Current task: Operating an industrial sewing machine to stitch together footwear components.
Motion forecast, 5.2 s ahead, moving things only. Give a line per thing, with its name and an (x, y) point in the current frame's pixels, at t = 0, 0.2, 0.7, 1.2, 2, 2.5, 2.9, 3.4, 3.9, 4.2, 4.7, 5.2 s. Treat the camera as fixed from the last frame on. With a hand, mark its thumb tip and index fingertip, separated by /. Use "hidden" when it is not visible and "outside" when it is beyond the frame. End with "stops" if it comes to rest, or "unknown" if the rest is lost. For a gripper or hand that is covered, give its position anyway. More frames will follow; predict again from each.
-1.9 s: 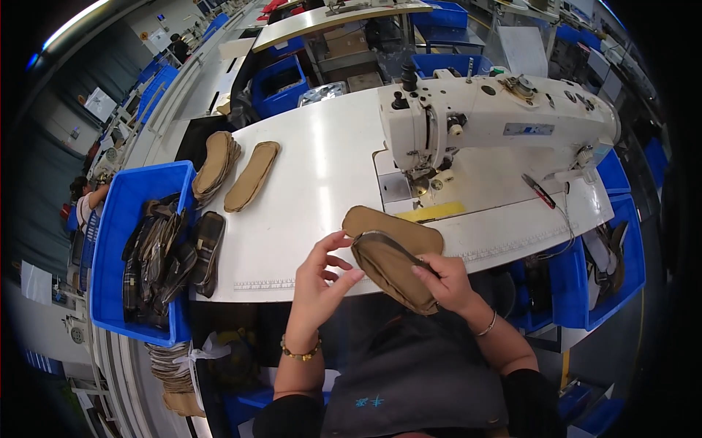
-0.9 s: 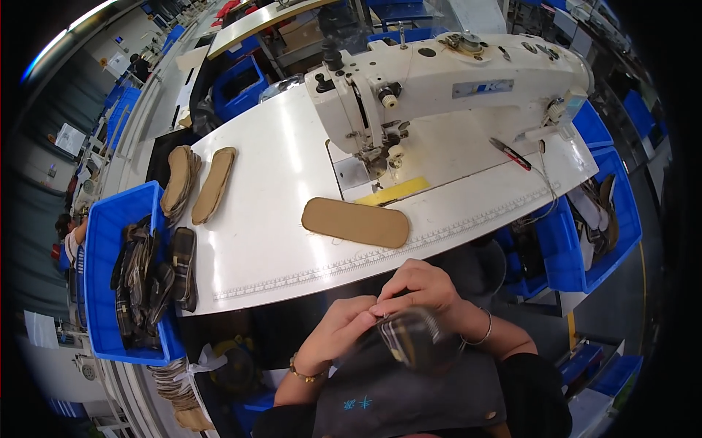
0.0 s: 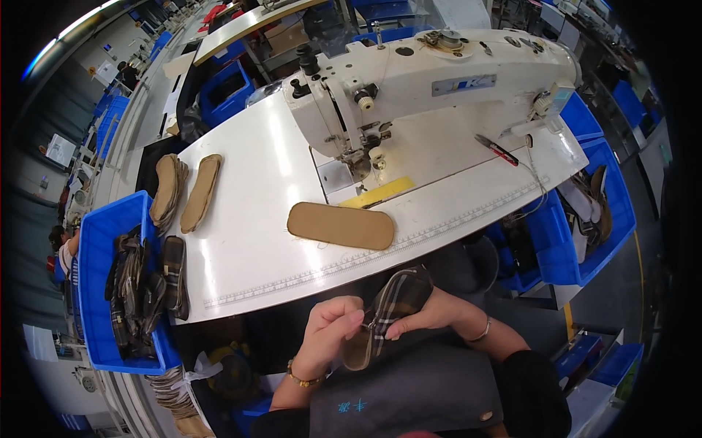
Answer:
dark plaid slipper upper with tan lining: (386, 318) (389, 315) (398, 302) (394, 288) (378, 324) (383, 319) (378, 311) (380, 310) (378, 319) (384, 314) (354, 308) (319, 227)
flat tan oval sole: (341, 226) (341, 226) (341, 226) (341, 226) (341, 226) (341, 226) (341, 226) (341, 226) (341, 226) (341, 226) (344, 225) (328, 219)
left hand: (360, 312)/(346, 330) (356, 320)/(347, 338) (372, 309)/(370, 332) (356, 291)/(357, 298) (369, 310)/(359, 313) (393, 333)/(384, 318) (389, 319)/(382, 316) (385, 318)/(379, 316) (375, 302)/(378, 305) (387, 308)/(384, 304) (363, 292)/(340, 291) (345, 190)/(340, 195)
right hand: (388, 332)/(380, 308) (390, 336)/(382, 312) (387, 328)/(386, 301) (375, 309)/(375, 297) (392, 321)/(394, 313) (395, 319)/(393, 315) (391, 312)/(390, 308) (395, 309)/(396, 308) (391, 317)/(393, 311) (394, 308)/(395, 311) (393, 276)/(394, 251) (367, 250)/(355, 223)

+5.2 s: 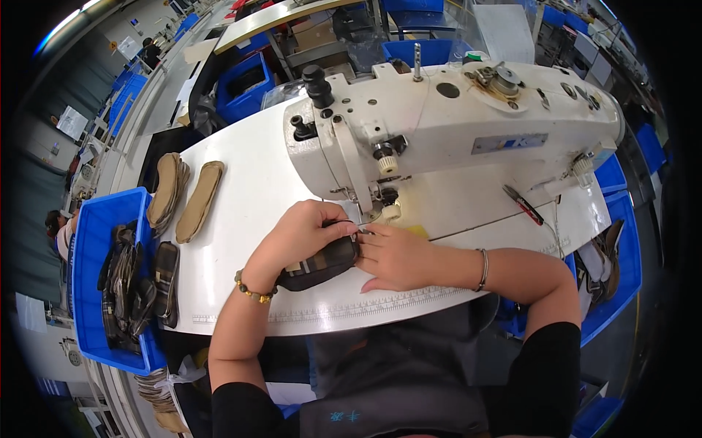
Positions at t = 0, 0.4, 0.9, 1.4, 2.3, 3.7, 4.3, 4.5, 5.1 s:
dark plaid slipper upper with tan lining: (318, 263) (315, 262) (311, 264) (310, 262) (308, 255) (310, 230) (310, 226) stops
flat tan oval sole: (328, 258) (317, 252) (304, 244) (303, 245) (304, 243) hidden hidden hidden hidden
left hand: (352, 227)/(346, 229) (359, 228)/(351, 228) (352, 233)/(353, 232) (355, 231)/(354, 229) (361, 231)/(356, 228) (346, 193)/(350, 183) (346, 220)/(345, 205) (354, 224)/(356, 207) (355, 222)/(356, 206)
right hand: (366, 291)/(358, 261) (368, 283)/(373, 266) (369, 263)/(371, 259) (380, 267)/(371, 257) (384, 272)/(374, 258) (390, 236)/(372, 215) (385, 234)/(371, 223) (380, 226)/(374, 217) (384, 232)/(375, 224)

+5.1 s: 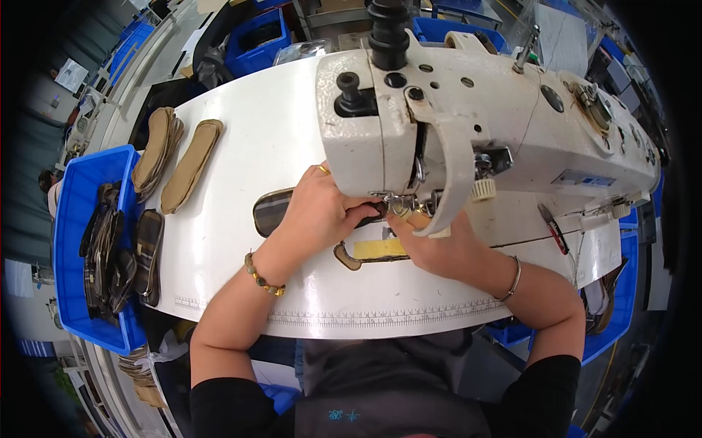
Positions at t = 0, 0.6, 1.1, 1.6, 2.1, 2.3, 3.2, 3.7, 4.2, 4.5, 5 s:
dark plaid slipper upper with tan lining: (316, 208) (317, 214) (313, 216) (317, 233) (337, 261) (334, 261) (339, 268) (350, 267) (361, 264) (365, 264) (365, 250)
left hand: (372, 215)/(376, 197) (364, 212)/(369, 195) (356, 205)/(362, 182) (359, 200)/(361, 176) (366, 210)/(354, 193) (368, 206)/(355, 192) (367, 208)/(354, 189) (354, 203)/(345, 184) (345, 255)/(371, 235) (352, 256)/(374, 234) (346, 253)/(373, 236)
right hand: (402, 230)/(393, 219) (403, 241)/(403, 235) (403, 242)/(407, 241) (403, 241)/(408, 241) (398, 252)/(395, 244) (391, 257)/(380, 243) (392, 267)/(378, 250) (386, 287)/(390, 255) (388, 279)/(388, 263) stops

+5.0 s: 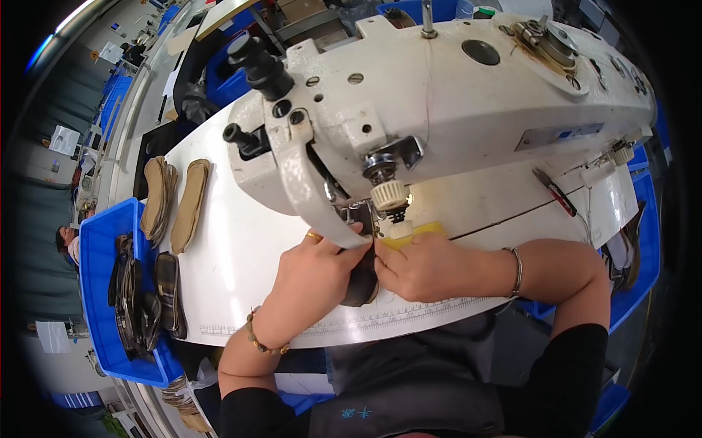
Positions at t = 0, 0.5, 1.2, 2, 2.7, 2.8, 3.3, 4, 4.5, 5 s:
dark plaid slipper upper with tan lining: (360, 254) (360, 253) (362, 239) (356, 228) (363, 218) (360, 215) (356, 212) (350, 208) (337, 207) (345, 215)
left hand: (342, 261)/(364, 240) (353, 300)/(367, 247) (363, 282)/(374, 247) (362, 250)/(361, 222) (356, 270)/(368, 241) (355, 263)/(367, 234) (348, 236)/(350, 213) (348, 220)/(334, 214) (360, 235)/(348, 235) (366, 233)/(362, 210)
right hand: (393, 275)/(387, 259) (393, 283)/(389, 269) (393, 292)/(390, 276) (390, 266)/(392, 257) (395, 282)/(391, 270) (395, 277)/(390, 263) (386, 238)/(381, 228) (381, 220)/(388, 216) (383, 221)/(387, 222) (385, 225)/(380, 220)

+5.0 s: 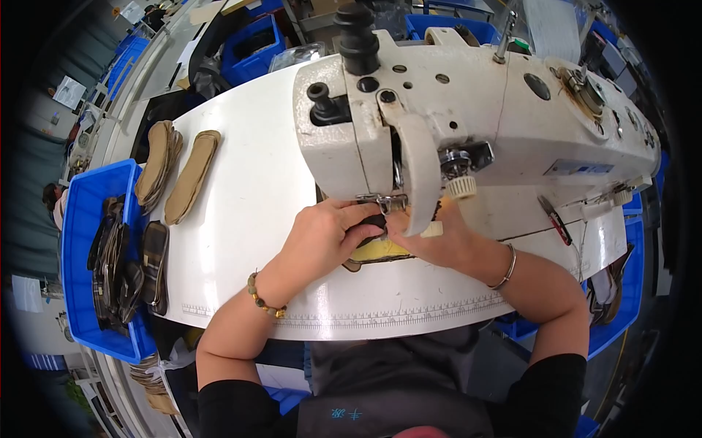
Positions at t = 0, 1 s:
right hand: (394, 225)/(391, 220) (402, 257)/(381, 231)

